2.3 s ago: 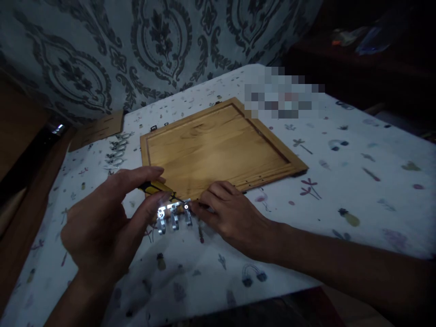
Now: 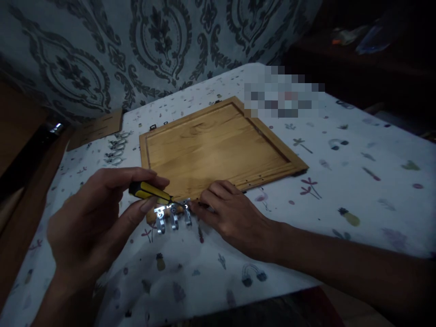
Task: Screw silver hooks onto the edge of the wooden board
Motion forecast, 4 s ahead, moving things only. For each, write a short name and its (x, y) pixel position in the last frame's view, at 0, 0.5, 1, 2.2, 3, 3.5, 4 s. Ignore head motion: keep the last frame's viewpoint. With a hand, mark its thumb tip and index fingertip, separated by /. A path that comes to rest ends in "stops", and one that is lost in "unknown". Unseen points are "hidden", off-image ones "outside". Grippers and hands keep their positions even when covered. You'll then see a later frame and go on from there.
left hand: (152, 198)/(148, 173) (153, 192)/(147, 167) (155, 195)/(151, 170) (160, 193)/(160, 169) (156, 197)/(158, 169) (158, 199)/(165, 172) (165, 200)/(165, 176)

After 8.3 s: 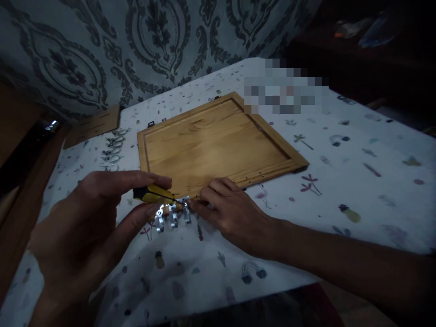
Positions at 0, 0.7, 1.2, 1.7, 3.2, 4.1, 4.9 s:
left hand: (159, 203)/(156, 181) (159, 202)/(155, 184) (161, 197)/(162, 181) (162, 198)/(163, 183) (160, 199)/(142, 173) (148, 193)/(156, 167) unknown

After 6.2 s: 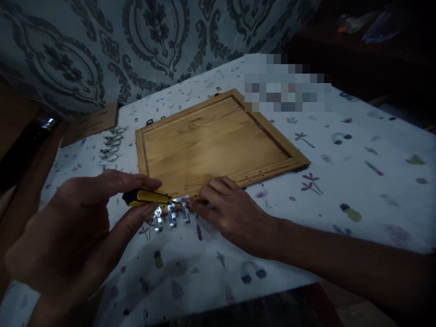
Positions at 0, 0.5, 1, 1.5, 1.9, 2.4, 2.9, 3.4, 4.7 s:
yellow and black screwdriver: (153, 197) (154, 200) (154, 203) (159, 200) (161, 201) (164, 205) (141, 191) (151, 188) (155, 193)
left hand: (150, 205)/(138, 176) (154, 205)/(149, 181) (156, 201)/(151, 188) (164, 208)/(157, 186) (155, 202)/(157, 185) (154, 209)/(163, 196) (137, 195)/(124, 167) (148, 191)/(148, 168) (156, 201)/(162, 173)

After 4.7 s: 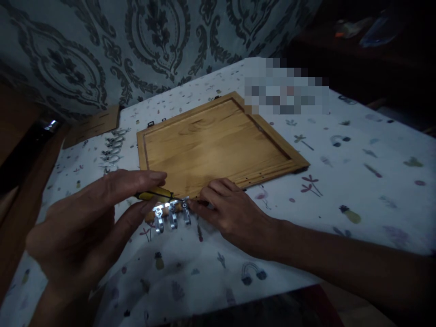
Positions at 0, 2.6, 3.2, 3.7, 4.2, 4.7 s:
left hand: (158, 202)/(164, 175) (150, 218)/(129, 190) (161, 210)/(151, 188) (155, 203)/(153, 186) unknown

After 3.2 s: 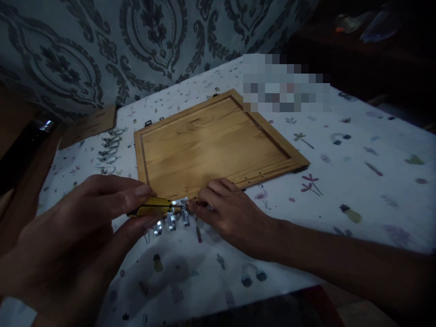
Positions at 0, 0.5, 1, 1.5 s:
left hand: (157, 214)/(146, 192) (151, 208)/(147, 189) unknown

